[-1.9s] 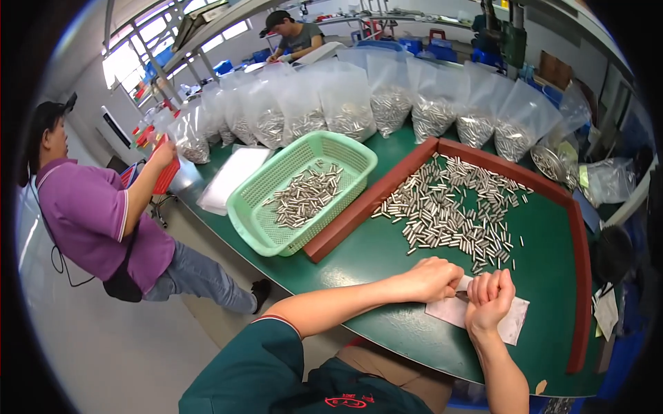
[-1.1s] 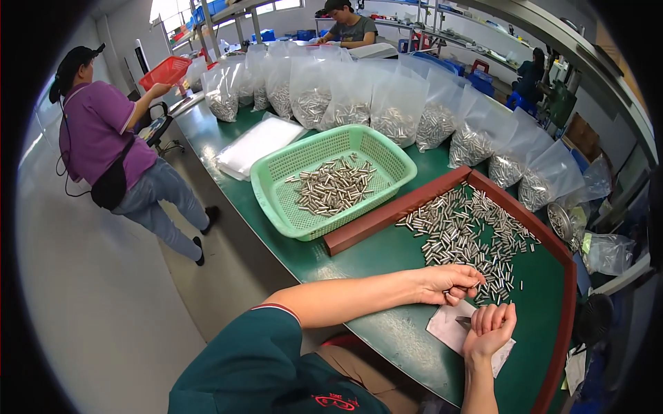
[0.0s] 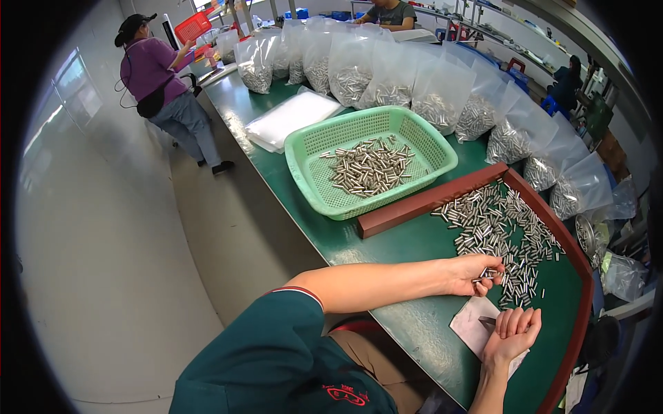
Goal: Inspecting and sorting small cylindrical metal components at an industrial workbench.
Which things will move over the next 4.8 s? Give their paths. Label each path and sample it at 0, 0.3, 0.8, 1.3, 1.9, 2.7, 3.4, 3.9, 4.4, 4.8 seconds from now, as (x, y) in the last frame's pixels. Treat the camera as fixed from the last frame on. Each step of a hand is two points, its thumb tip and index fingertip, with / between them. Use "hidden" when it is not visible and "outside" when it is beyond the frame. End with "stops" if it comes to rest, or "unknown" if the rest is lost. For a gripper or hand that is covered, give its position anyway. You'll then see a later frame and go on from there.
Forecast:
metal scraper blade: (488, 323) (490, 325) (489, 324) (489, 323) (488, 322) (489, 322) (506, 323) stops
handful of metal cylinders: (485, 275) (487, 275) (482, 253) hidden hidden hidden hidden hidden hidden hidden
small metal cylinder: hidden hidden hidden hidden hidden (475, 237) (477, 281) (476, 315) stops
left hand: (499, 263)/(500, 272) (494, 252)/(504, 268) (482, 223)/(506, 238) (424, 122)/(428, 128) (453, 234)/(452, 230) (467, 234)/(472, 231) (476, 316)/(479, 311) (471, 312)/(473, 309) stops

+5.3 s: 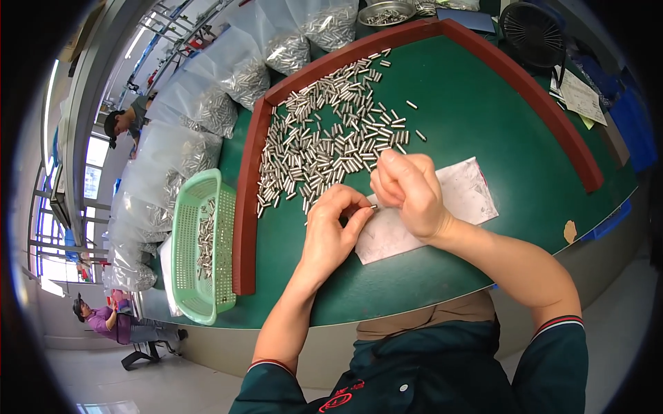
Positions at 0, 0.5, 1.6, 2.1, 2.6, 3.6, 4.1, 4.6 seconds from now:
small metal cylinder: (372, 207) (353, 192) hidden hidden hidden hidden hidden hidden
left hand: (366, 211)/(363, 207) (342, 191)/(355, 185) (347, 187)/(348, 187) (355, 197)/(355, 188) (340, 192)/(354, 188) (345, 184)/(336, 186) (344, 193)/(348, 185) (348, 193)/(356, 190)
right hand: (388, 148)/(406, 193) (386, 146)/(405, 190) (392, 137)/(408, 179) (392, 138)/(406, 179) unknown

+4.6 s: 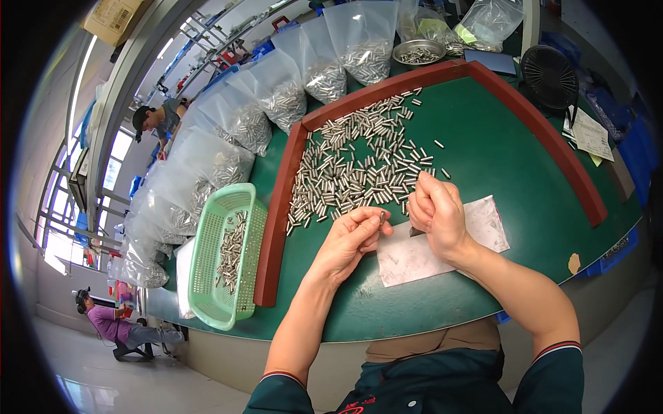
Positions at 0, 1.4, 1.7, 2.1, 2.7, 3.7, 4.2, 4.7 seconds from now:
metal scraper blade: (415, 231) (406, 238) (408, 236) (403, 239) (406, 235) stops
small metal cylinder: (382, 217) (401, 241) (405, 239) (337, 199) hidden hidden hidden hidden
left hand: (377, 220)/(384, 218) (394, 246)/(388, 247) (395, 242)/(388, 241) (326, 191)/(339, 190) (351, 201)/(348, 198) (351, 198)/(363, 199) (345, 195)/(356, 197) (366, 209)/(358, 205)
right hand: (421, 173)/(431, 210) (418, 187)/(430, 227) (420, 188)/(433, 225) (424, 182)/(436, 220) (427, 172)/(440, 210) stops

